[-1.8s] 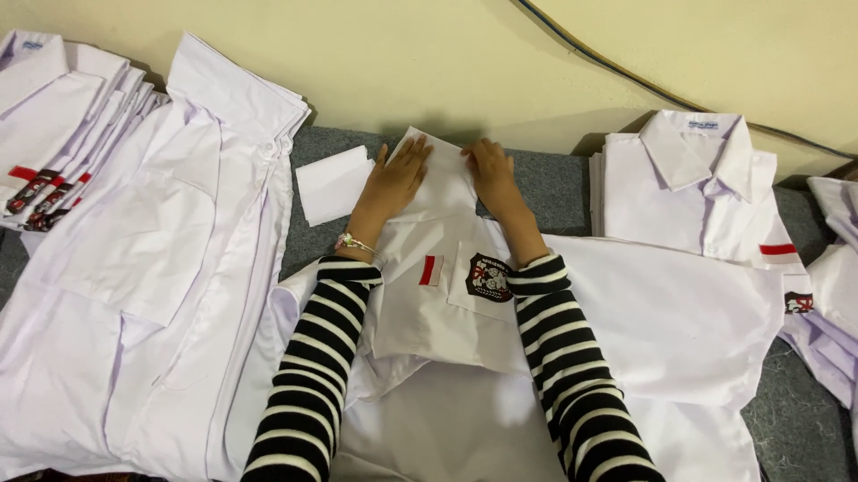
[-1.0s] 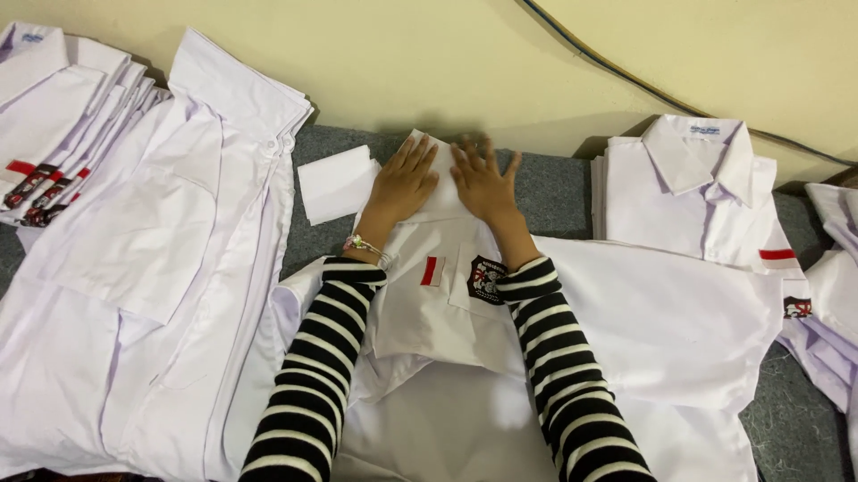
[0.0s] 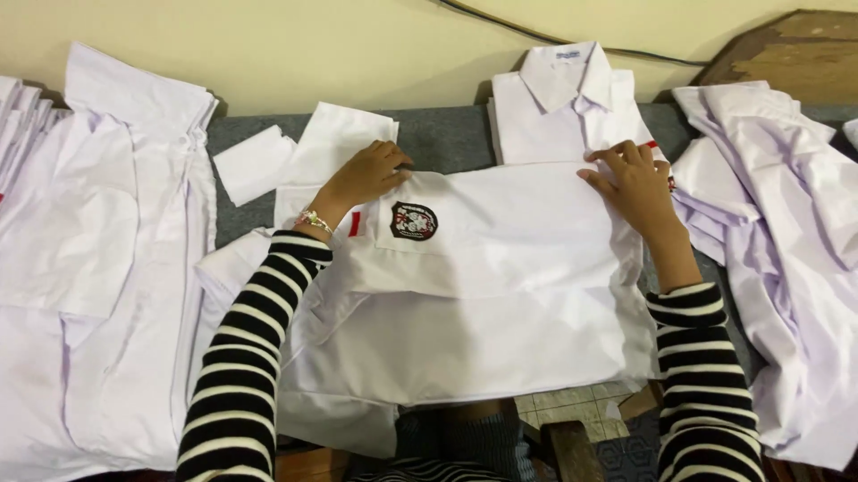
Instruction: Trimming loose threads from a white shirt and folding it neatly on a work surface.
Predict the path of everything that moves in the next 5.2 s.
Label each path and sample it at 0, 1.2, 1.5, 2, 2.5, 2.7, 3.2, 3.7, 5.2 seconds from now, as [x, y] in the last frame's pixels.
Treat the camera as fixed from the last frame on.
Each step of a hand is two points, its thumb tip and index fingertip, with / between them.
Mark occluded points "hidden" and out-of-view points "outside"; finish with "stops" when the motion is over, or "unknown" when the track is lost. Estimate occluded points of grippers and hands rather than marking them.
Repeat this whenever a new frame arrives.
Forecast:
white shirt with crest and flag patch: [449, 284] [460, 263] [457, 263] [480, 265] [496, 264] [491, 264] [461, 264] [433, 285] [443, 277]
left hand: [409, 177]/[406, 166] [405, 160]/[395, 155] [459, 178]/[468, 144] [548, 186]/[552, 152] [550, 187]/[554, 154] [549, 187]/[554, 153] [515, 166]/[530, 156] [339, 204]/[321, 178] [327, 201]/[322, 180]
right hand: [583, 172]/[593, 162] [604, 126]/[626, 135] [585, 180]/[578, 169] [585, 202]/[591, 167] [612, 174]/[622, 154] [586, 196]/[603, 162] [516, 183]/[514, 153] [341, 219]/[341, 188] [419, 133]/[421, 134]

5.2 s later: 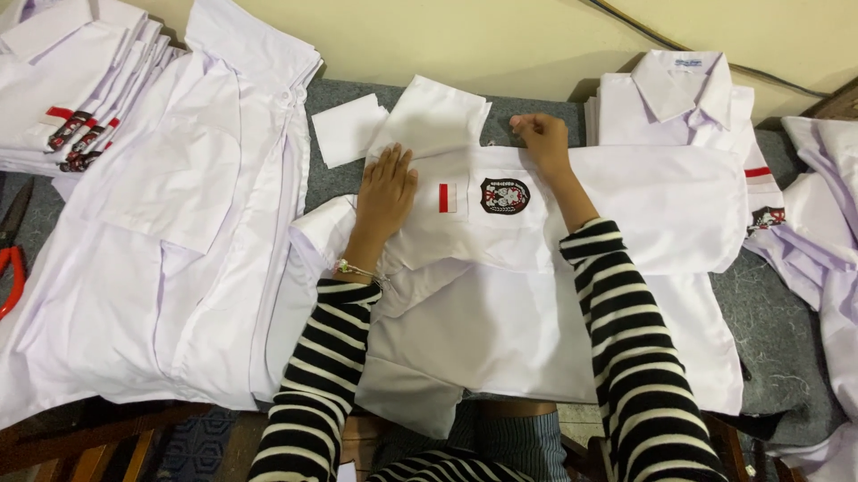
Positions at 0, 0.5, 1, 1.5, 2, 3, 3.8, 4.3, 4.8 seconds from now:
black and pink thread snips: hidden hidden [730, 369] [726, 355] [854, 337] [536, 143] [521, 152] [526, 152] [528, 150]
left hand: [415, 173]/[410, 152] [507, 231]/[514, 215] [680, 414]/[676, 373] [676, 366]/[669, 356] [526, 171]/[542, 171] [488, 141]/[484, 141] stops
right hand: [512, 120]/[511, 122] [687, 301]/[679, 289] [701, 374]/[711, 385] [709, 356]/[729, 338] outside/[843, 357] [523, 144]/[530, 134] [507, 154]/[516, 149] stops

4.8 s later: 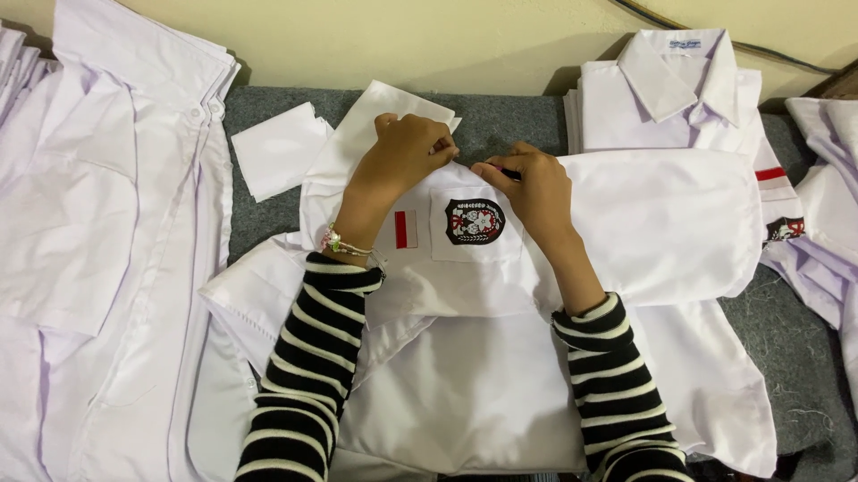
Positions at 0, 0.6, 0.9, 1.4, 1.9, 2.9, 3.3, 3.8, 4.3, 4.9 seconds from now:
left hand: [454, 154]/[449, 151] [456, 152]/[452, 151] [457, 153]/[453, 152] [461, 151]/[453, 151] [459, 151]/[454, 153] [459, 148]/[454, 152] [461, 150]/[456, 153] [459, 146]/[457, 151] [462, 142]/[457, 149] [462, 137]/[479, 123]
right hand: [475, 169]/[485, 166] [465, 168]/[477, 162] [464, 169]/[475, 160] [466, 167]/[475, 161] [466, 168]/[476, 162] [471, 165]/[476, 174] [480, 164]/[491, 190] [480, 167]/[494, 189] [478, 168]/[487, 176] [510, 142]/[539, 174]

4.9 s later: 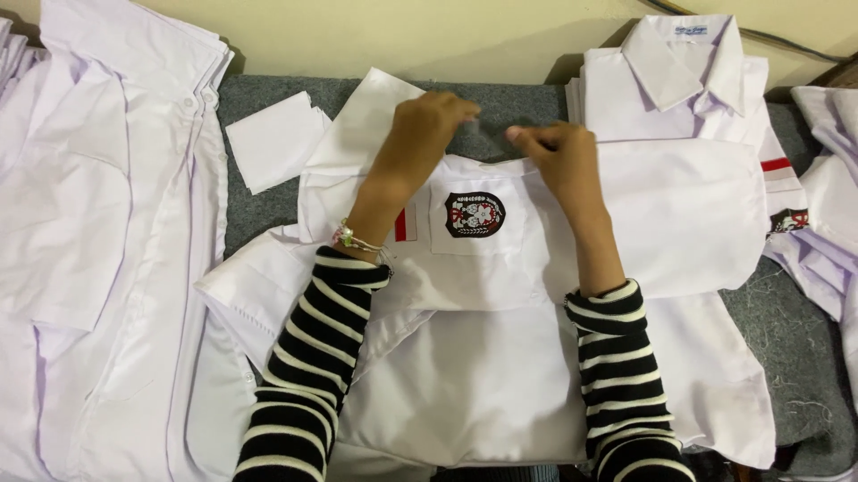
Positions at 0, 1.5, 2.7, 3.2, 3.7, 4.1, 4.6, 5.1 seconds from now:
white shirt with crest and flag patch: [493, 305] [493, 303] [493, 304] [492, 304] [490, 300] [507, 303] [507, 299] [519, 279]
black and pink thread snips: hidden [521, 150] [481, 141] [483, 150] [685, 116] [779, 302] [763, 317] [763, 317]
left hand: [462, 128]/[480, 113] [449, 147]/[441, 147] [438, 149]/[433, 146] [438, 165]/[441, 154] [438, 133]/[432, 113] [444, 121]/[443, 97] [374, 85]/[357, 72] [351, 19]/[345, 7]
right hand: [511, 133]/[541, 165] [491, 149]/[501, 144] [465, 153]/[470, 150] [467, 165]/[471, 161] [682, 111]/[678, 112] [773, 304]/[799, 302] [769, 181]/[770, 171] [771, 106]/[797, 108]

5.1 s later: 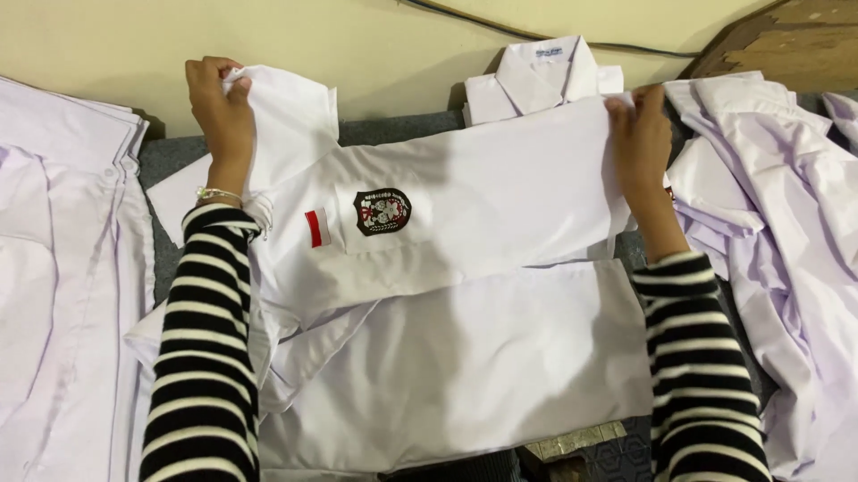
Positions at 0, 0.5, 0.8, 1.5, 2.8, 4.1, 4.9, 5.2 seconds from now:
white shirt with crest and flag patch: [436, 284] [431, 287] [424, 288] [417, 299] [404, 293] stops
left hand: [245, 78]/[236, 70] [267, 178]/[263, 175] [236, 451]/[241, 397] [205, 318]/[178, 289] [199, 429]/[135, 361] [175, 420]/[188, 428] [198, 473]/outside outside/[201, 471]
right hand: [616, 103]/[635, 102] [646, 189]/[652, 190] [651, 325]/[655, 305] [645, 325]/[650, 305] [643, 323]/[644, 331] [636, 340]/[654, 348] [662, 377]/[665, 392] [661, 368]/[670, 374]

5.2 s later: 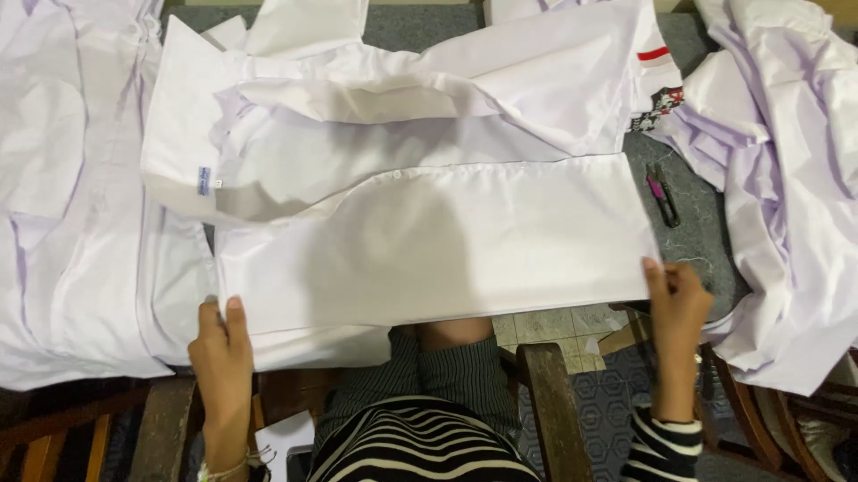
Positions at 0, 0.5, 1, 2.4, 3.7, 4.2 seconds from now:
white shirt with crest and flag patch: [409, 171] [418, 166] [413, 169] [414, 169] [427, 179] [426, 176]
left hand: [231, 303]/[222, 299] [246, 281]/[234, 262] [307, 222]/[294, 184] [167, 123]/[181, 113] [296, 192]/[289, 158] [295, 194]/[290, 157]
right hand: [648, 261]/[655, 270] [565, 253]/[570, 227] [592, 239]/[602, 212] [641, 127]/[646, 131] [611, 141]/[629, 148] [605, 140]/[636, 148]

